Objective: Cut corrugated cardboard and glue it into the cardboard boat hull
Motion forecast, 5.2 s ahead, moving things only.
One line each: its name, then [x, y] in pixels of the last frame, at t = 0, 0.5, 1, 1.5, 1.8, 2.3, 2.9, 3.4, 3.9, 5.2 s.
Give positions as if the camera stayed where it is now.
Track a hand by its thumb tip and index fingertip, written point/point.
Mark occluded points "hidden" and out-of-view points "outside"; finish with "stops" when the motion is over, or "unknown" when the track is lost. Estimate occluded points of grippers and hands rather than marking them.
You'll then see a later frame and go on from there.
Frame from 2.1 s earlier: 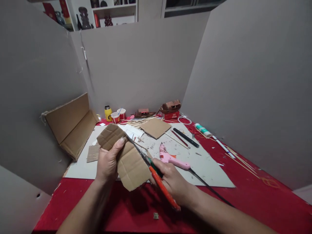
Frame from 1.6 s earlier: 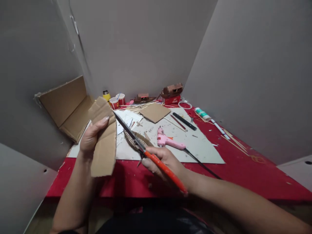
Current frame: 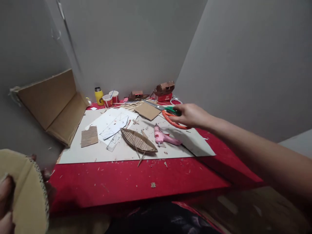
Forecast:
rounded creased cardboard piece: hidden [88, 130] [66, 112] [76, 116] [93, 117] [135, 130] [135, 130] [135, 132] [139, 125] [137, 133]
scissors with orange and green handles: [167, 112] [172, 123] [175, 124] stops
cardboard boat hull: [138, 141] [138, 141] [120, 168] [130, 143] [135, 141] [144, 141] [144, 141] [144, 141] [144, 141] [141, 140]
right hand: [165, 118]/[170, 118] [168, 123]/[171, 124] [141, 158]/[143, 163] [142, 142]/[146, 146] [143, 136]/[145, 138] [146, 124]/[140, 123] [144, 130]/[140, 131] [143, 131]/[140, 132] [146, 125]/[140, 126] [146, 133]/[140, 134]

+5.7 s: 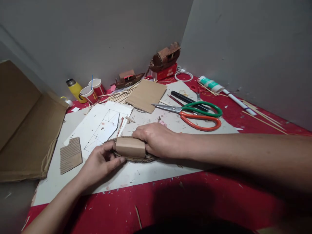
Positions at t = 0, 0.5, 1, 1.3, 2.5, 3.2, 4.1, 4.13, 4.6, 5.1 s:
rounded creased cardboard piece: [131, 148] [141, 163] [152, 182] [151, 180] [144, 191] [146, 187] [138, 172] [138, 171] [92, 140] [102, 145]
cardboard boat hull: [134, 157] [125, 154] [137, 175] [140, 177] [134, 207] [134, 201] [134, 185] [134, 185] [104, 141] [110, 145]
left hand: [125, 158]/[126, 154] [124, 174]/[128, 177] [138, 200]/[139, 199] [140, 198]/[143, 195] [148, 212]/[146, 193] [134, 213]/[129, 162] [142, 192]/[138, 159] [142, 191]/[136, 158] [98, 157]/[96, 140] [106, 161]/[96, 141]
right hand: [142, 143]/[137, 146] [146, 150]/[141, 149] [155, 171]/[153, 175] [159, 178]/[156, 178] [154, 204]/[133, 184] [152, 195]/[132, 174] [151, 189]/[140, 167] [150, 188]/[138, 164] [165, 111]/[151, 90] [122, 141]/[113, 126]

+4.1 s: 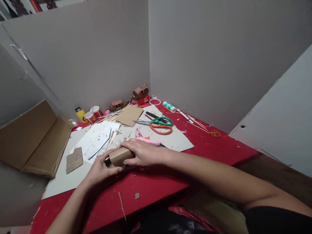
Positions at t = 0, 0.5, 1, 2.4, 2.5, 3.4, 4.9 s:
rounded creased cardboard piece: [120, 157] [94, 142] [100, 145] [112, 156] [111, 157] [112, 157] [113, 154]
cardboard boat hull: [117, 162] [100, 141] [103, 144] [109, 164] [108, 165] [106, 168] [109, 164]
left hand: [122, 169]/[121, 152] [98, 150]/[97, 144] [102, 154]/[96, 143] [114, 166]/[113, 153] [115, 167]/[113, 152] [101, 160]/[105, 148] [104, 162]/[108, 149]
right hand: [126, 164]/[120, 152] [120, 119]/[117, 112] [109, 133]/[105, 127] [111, 154]/[105, 143] [112, 155]/[107, 149] [113, 157]/[107, 152] [120, 155]/[123, 155]

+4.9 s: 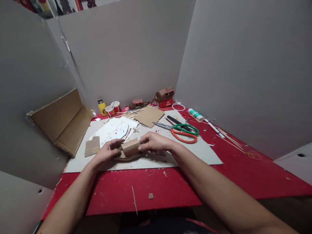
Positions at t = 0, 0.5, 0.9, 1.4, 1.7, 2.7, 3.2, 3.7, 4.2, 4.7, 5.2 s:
rounded creased cardboard piece: [131, 148] [134, 145] [136, 137] [128, 141] [125, 142] [120, 128] [125, 126] [120, 129] [116, 130] [122, 131] [127, 130]
scissors with orange and green handles: [175, 130] [175, 130] [175, 130] [175, 130] [175, 130] [175, 129] [186, 117] [168, 160] [162, 164] [165, 169] [212, 177]
cardboard boat hull: [128, 156] [123, 156] [134, 149] stops
left hand: [121, 153]/[126, 142] [122, 154]/[127, 144] [119, 143]/[110, 125] [120, 145]/[122, 146] [122, 144]/[121, 138] [128, 139]/[125, 130] [136, 132]/[128, 120] [132, 134]/[122, 120] [129, 135]/[119, 121] [135, 140]/[127, 124] [139, 143]/[141, 134]
right hand: [139, 151]/[142, 152] [139, 141]/[144, 143] [142, 132]/[147, 135] [137, 143]/[138, 145] [133, 145]/[133, 147] [179, 131]/[177, 129] [184, 128]/[183, 123] [166, 177]/[159, 162] [158, 171]/[161, 173] [160, 176]/[169, 183] [193, 184]/[189, 175]

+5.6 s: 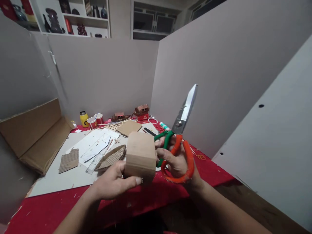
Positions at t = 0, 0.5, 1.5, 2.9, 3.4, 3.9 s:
rounded creased cardboard piece: [141, 156] [139, 157] [129, 177] [131, 182] [131, 159] [133, 164]
scissors with orange and green handles: [177, 138] [176, 146] [167, 175] [170, 177] [167, 145] [162, 135]
left hand: [142, 180]/[149, 181] [131, 157]/[137, 153] [120, 171]/[126, 169] [120, 178]/[125, 176] [123, 157]/[123, 159] [136, 172]/[139, 166]
right hand: [155, 148]/[157, 146] [148, 155]/[155, 155] [171, 187]/[169, 191] [170, 191]/[181, 188] [157, 158]/[155, 158] [146, 143]/[145, 149]

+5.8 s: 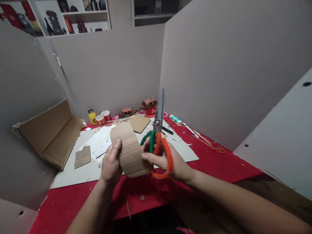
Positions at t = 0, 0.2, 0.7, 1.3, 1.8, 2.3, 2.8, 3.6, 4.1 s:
rounded creased cardboard piece: [129, 149] [128, 142] [129, 138] [137, 137] [144, 135] [142, 149] [138, 155] [135, 128] [123, 140]
scissors with orange and green handles: [157, 135] [155, 132] [156, 130] [165, 121] [161, 119] [166, 125] [164, 126] [174, 119] [158, 132]
left hand: [118, 138]/[121, 139] [129, 142]/[132, 137] [128, 142]/[131, 136] [132, 145]/[135, 140] [143, 154]/[147, 151] [138, 149]/[133, 135] [136, 150]/[136, 140] [138, 147]/[140, 143] [136, 147]/[136, 150]
right hand: [141, 154]/[145, 148] [139, 146]/[144, 142] [140, 143]/[145, 140] [150, 128]/[153, 129] [150, 128]/[152, 127] [149, 140]/[153, 136] [151, 137]/[154, 137] [151, 126]/[157, 126] [140, 143]/[147, 141]

